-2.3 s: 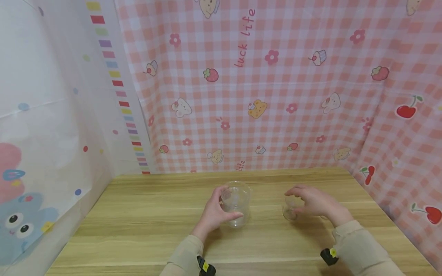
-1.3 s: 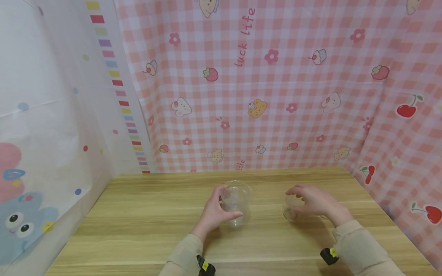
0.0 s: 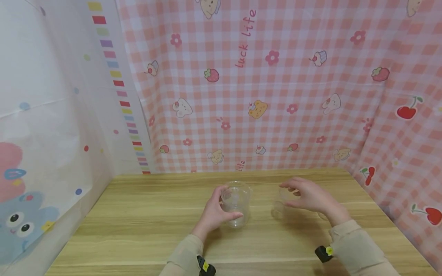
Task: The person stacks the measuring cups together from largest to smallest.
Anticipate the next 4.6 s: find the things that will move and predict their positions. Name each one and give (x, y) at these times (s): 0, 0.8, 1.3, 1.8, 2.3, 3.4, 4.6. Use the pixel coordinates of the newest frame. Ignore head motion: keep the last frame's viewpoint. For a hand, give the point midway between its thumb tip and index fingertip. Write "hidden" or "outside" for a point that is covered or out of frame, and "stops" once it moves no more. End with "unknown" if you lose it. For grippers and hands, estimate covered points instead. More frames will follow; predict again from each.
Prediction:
medium clear measuring cup: (285, 199) (280, 192) (276, 188) (271, 185) (266, 182) (251, 182) (240, 187)
right hand: (278, 192) (275, 185) (273, 181) (268, 178) (264, 174) (251, 176) (239, 183)

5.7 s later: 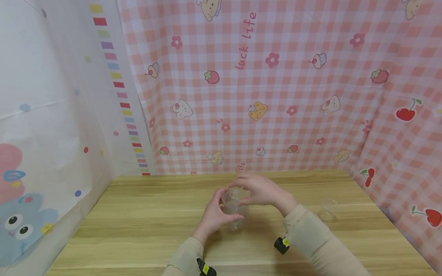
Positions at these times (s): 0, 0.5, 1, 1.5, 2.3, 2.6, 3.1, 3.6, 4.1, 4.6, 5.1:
medium clear measuring cup: (236, 197) (235, 201) (236, 202) (236, 204) (235, 206) (235, 206) (234, 207) (234, 208) stops

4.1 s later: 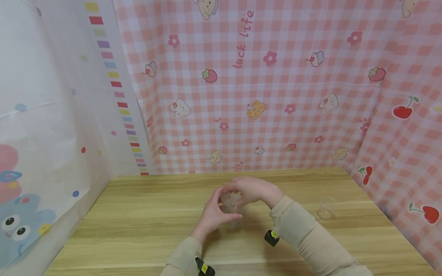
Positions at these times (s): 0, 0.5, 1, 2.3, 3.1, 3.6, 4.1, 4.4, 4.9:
right hand: (228, 197) (228, 197) (228, 198) (239, 189) (253, 185) (266, 188) (279, 190) (288, 190) (299, 191)

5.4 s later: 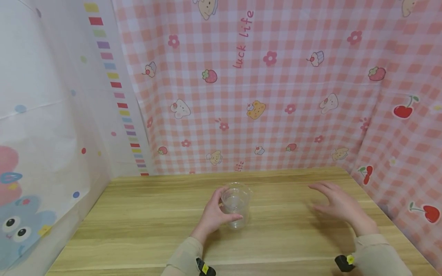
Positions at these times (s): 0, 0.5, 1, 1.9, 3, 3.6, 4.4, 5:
small clear measuring cup: (324, 209) (324, 209) (324, 209) (327, 207) (324, 204) (315, 201) (304, 198) (294, 195)
right hand: (305, 193) (309, 197) (311, 198) (316, 199) (314, 197) (306, 194) (296, 192) (287, 190)

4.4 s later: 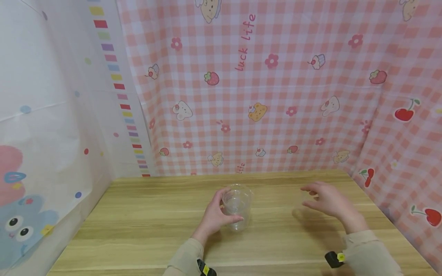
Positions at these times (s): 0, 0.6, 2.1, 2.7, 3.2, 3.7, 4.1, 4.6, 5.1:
small clear measuring cup: (305, 200) (295, 197) (274, 186) (264, 181) (254, 181) (245, 185) (240, 190) (237, 195) (236, 199)
right hand: (297, 194) (288, 191) (271, 181) (263, 177) (254, 176) (244, 182) (240, 187) (236, 191) (234, 194)

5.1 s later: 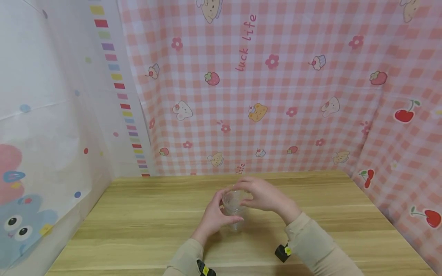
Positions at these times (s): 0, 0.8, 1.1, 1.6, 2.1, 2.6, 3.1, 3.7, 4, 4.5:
small clear measuring cup: (235, 199) (235, 202) (235, 203) (235, 204) (235, 205) (235, 206) (235, 207) (235, 208) stops
right hand: (234, 194) (231, 197) stops

